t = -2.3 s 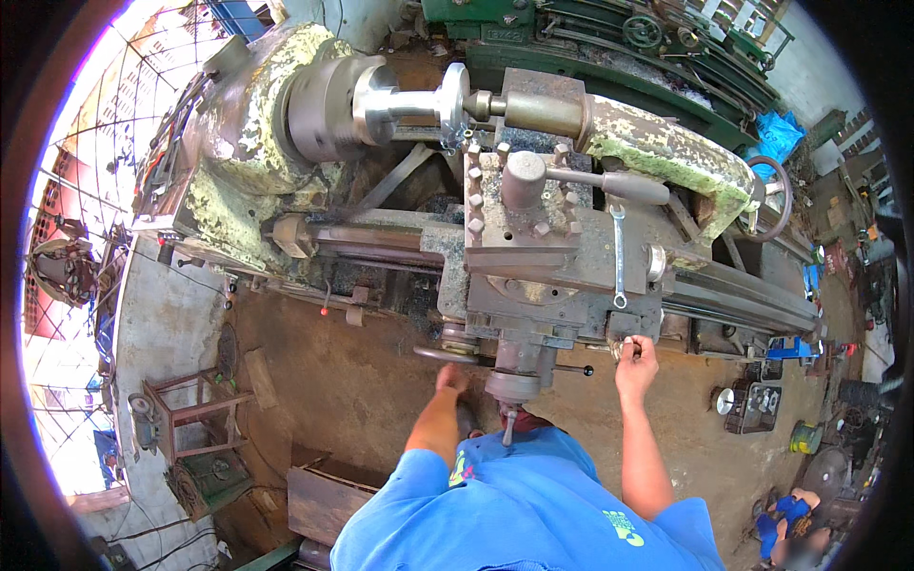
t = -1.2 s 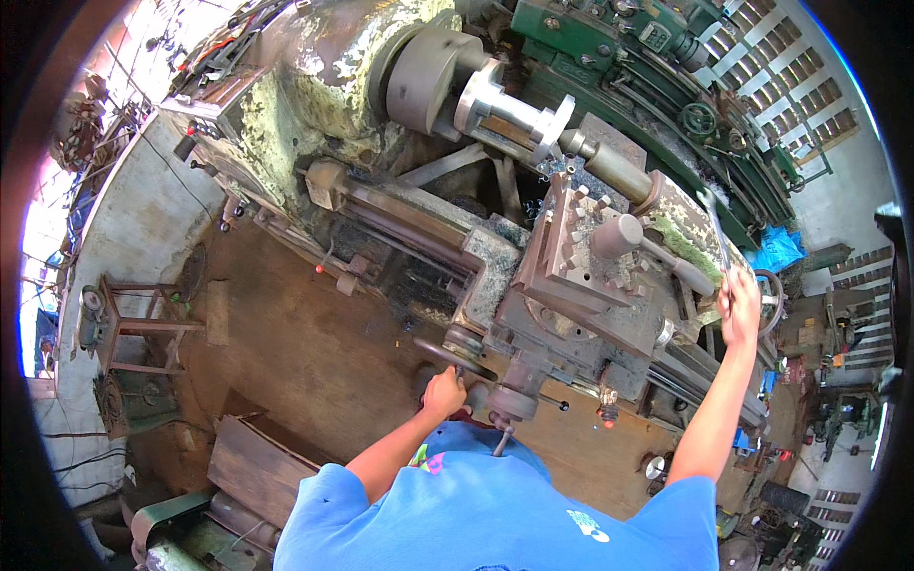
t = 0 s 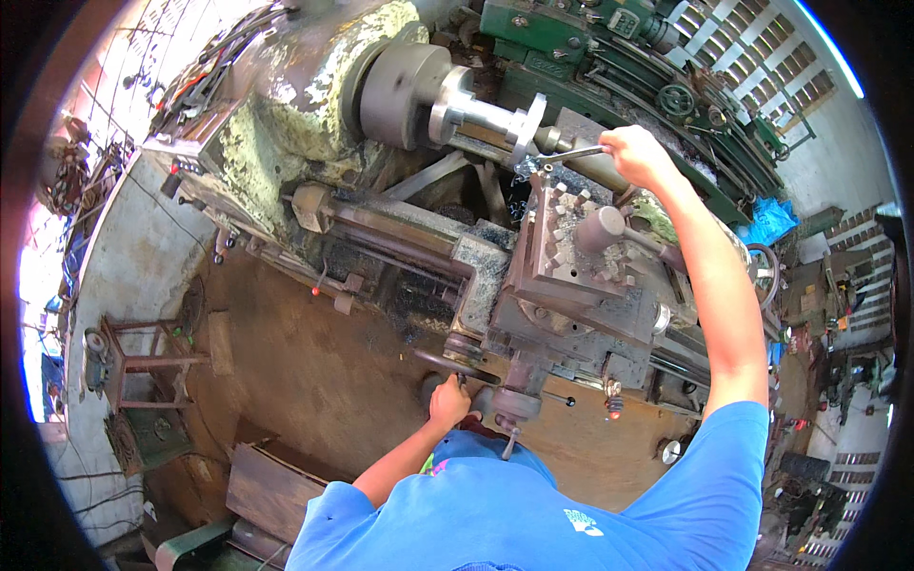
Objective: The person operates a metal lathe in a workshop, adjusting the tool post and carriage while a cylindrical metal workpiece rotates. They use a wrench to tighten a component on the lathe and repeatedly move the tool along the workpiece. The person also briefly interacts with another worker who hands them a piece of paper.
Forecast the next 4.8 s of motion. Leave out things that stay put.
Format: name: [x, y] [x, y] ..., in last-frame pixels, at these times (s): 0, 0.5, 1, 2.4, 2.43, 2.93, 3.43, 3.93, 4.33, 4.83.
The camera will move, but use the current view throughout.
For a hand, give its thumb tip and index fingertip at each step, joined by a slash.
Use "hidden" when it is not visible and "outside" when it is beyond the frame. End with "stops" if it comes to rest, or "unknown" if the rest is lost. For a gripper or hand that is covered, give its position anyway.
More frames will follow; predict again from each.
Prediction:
silver combination wrench: [578, 153] [595, 151] [582, 160] [585, 131] [584, 133] [575, 156] [583, 171] [590, 143] [581, 169] [599, 180]
right hand: [613, 148]/[610, 148] [632, 146]/[626, 144] [618, 154]/[612, 153] [619, 142]/[614, 139] [621, 143]/[617, 139] [607, 154]/[601, 151] [609, 166]/[605, 165] [620, 145]/[618, 143] [603, 163]/[598, 161] [609, 173]/[608, 170]

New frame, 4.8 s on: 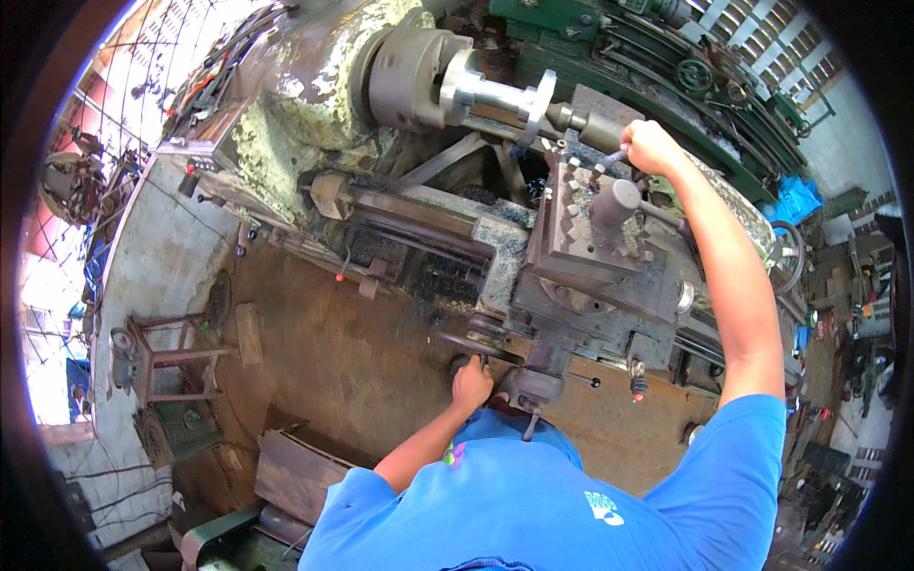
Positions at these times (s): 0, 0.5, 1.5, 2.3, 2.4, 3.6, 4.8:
silver combination wrench: [617, 156] [644, 171] [640, 169] [629, 148] [626, 147] [641, 283] [652, 287]
spoked carriage handwheel: [480, 348] [482, 349] [482, 348] [482, 349] [482, 348] [453, 345] [472, 351]
left hand: [487, 367]/[478, 367] [491, 368]/[483, 367] [491, 368]/[482, 368] [489, 368]/[480, 363] [489, 369]/[476, 362] [451, 358]/[424, 326] [442, 356]/[438, 329]
right hand: [626, 147]/[625, 145] [640, 147]/[645, 147] [635, 149]/[631, 155] [639, 129]/[638, 131] [643, 125]/[642, 129] [627, 331]/[639, 312] [528, 402]/[566, 384]

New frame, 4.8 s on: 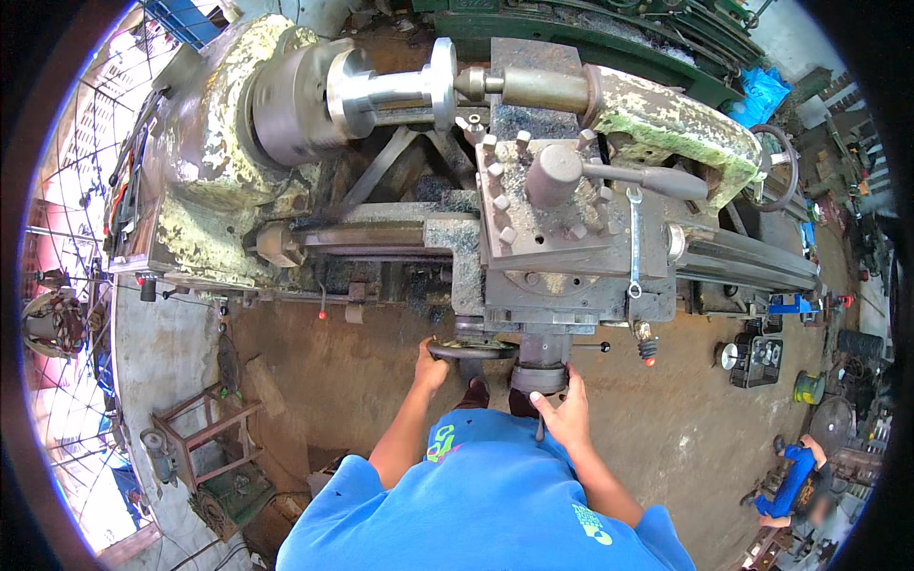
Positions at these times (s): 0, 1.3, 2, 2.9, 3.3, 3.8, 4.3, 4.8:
spoked carriage handwheel: [471, 348] [478, 353] [478, 351] [479, 350] [476, 347] [470, 348] [413, 322] hidden
left hand: [443, 363]/[431, 337] [447, 344]/[447, 350] [443, 340]/[446, 349] [444, 341]/[446, 350] [442, 339]/[444, 347] [454, 339]/[448, 348] [424, 320]/[425, 336] [484, 311]/[479, 325]
right hand: [535, 396]/[571, 365] [524, 386]/[558, 351] [526, 384]/[562, 351] [555, 385]/[542, 360] [550, 383]/[544, 356] [586, 356]/[580, 363] [573, 331]/[566, 335] [592, 327]/[584, 336]

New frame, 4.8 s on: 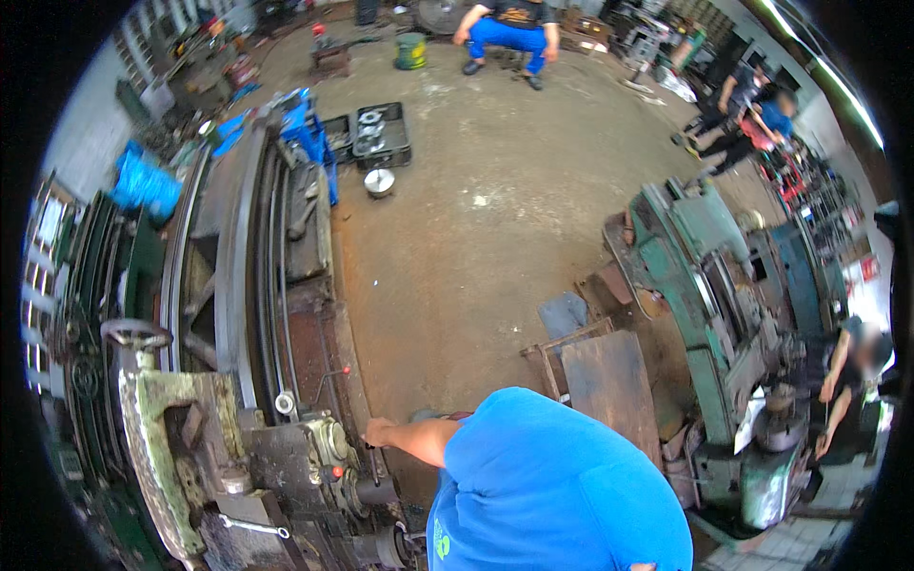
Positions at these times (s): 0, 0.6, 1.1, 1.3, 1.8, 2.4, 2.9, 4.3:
spoked carriage handwheel: hidden hidden hidden [396, 552] [405, 567] stops
red-knobbed feed lever: [330, 473] [314, 467] [310, 474] [308, 468] [316, 483] stops
left hand: [376, 546]/[389, 543] [374, 534]/[385, 529] [391, 569]/[393, 560] [395, 557]/[400, 555] [399, 568]/[407, 564] [390, 554]/outside stops
right hand: [359, 437]/[372, 436] [301, 467]/[303, 457] [302, 469]/[303, 457] [297, 454]/[304, 441] [299, 464]/[305, 452] [298, 467]/[303, 453] [299, 468]/[303, 456] [297, 463]/[296, 449]

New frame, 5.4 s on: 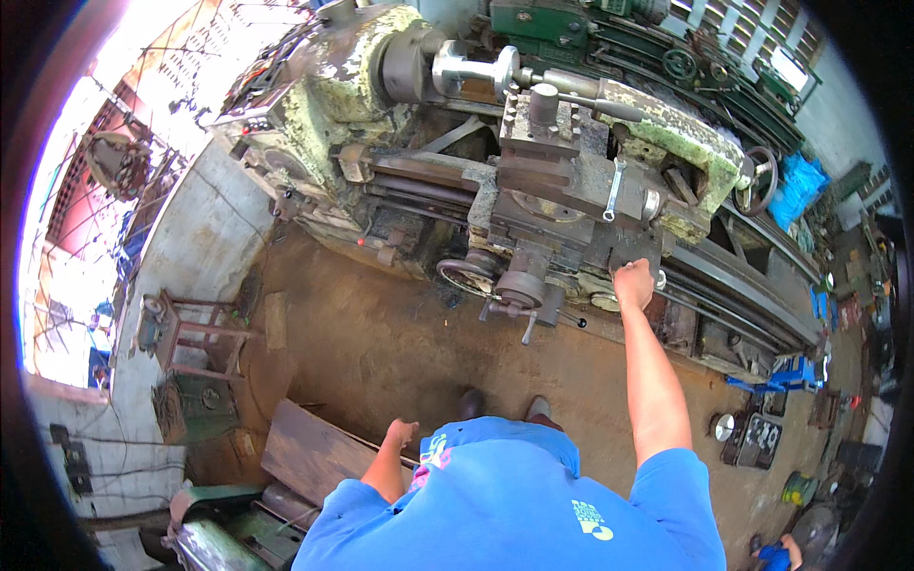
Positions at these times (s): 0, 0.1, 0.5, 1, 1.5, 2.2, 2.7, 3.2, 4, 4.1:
left hand: [420, 424]/[412, 430] [437, 419]/[430, 425] [474, 427]/[461, 425] [460, 458]/[449, 459] [426, 459]/[419, 453] [463, 433]/[456, 428] [444, 454]/[438, 452] [441, 464]/[441, 462] [458, 471]/[463, 462] [459, 472]/[463, 463]
right hand: [631, 264]/[635, 267] [629, 263]/[633, 267] [623, 263]/[627, 264] [620, 264]/[624, 264] [616, 265]/[618, 263] [625, 263]/[629, 263] [626, 262]/[635, 265] [603, 292]/[620, 273] [550, 430]/[553, 427] [549, 430]/[552, 427]

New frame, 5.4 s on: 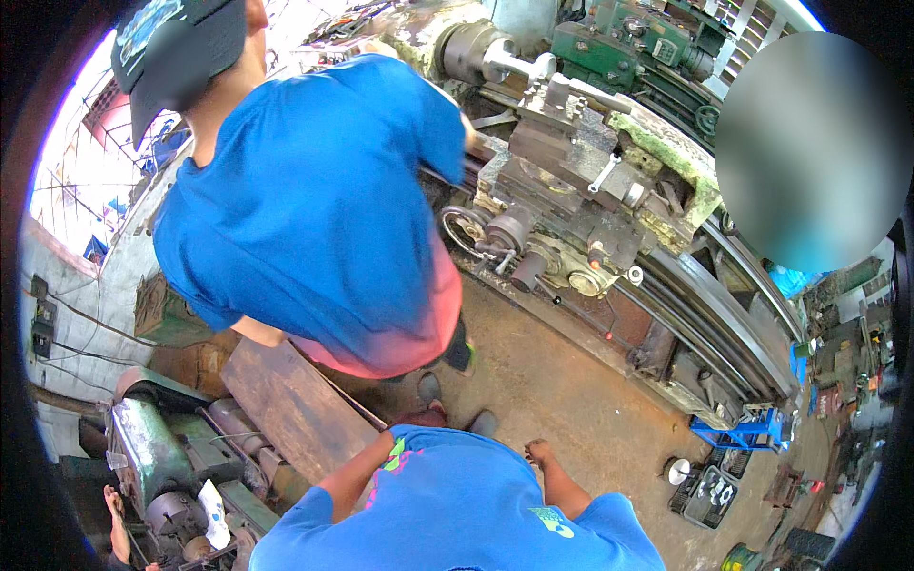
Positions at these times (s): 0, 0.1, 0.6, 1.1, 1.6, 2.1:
small white vape device: hidden hidden [384, 437] [442, 389] [502, 535] [544, 480]
left hand: [407, 449]/[404, 445] [403, 453]/[402, 447] [392, 449]/[391, 434] [461, 397]/[456, 369] [498, 551]/[502, 544] [535, 511]/[546, 505]

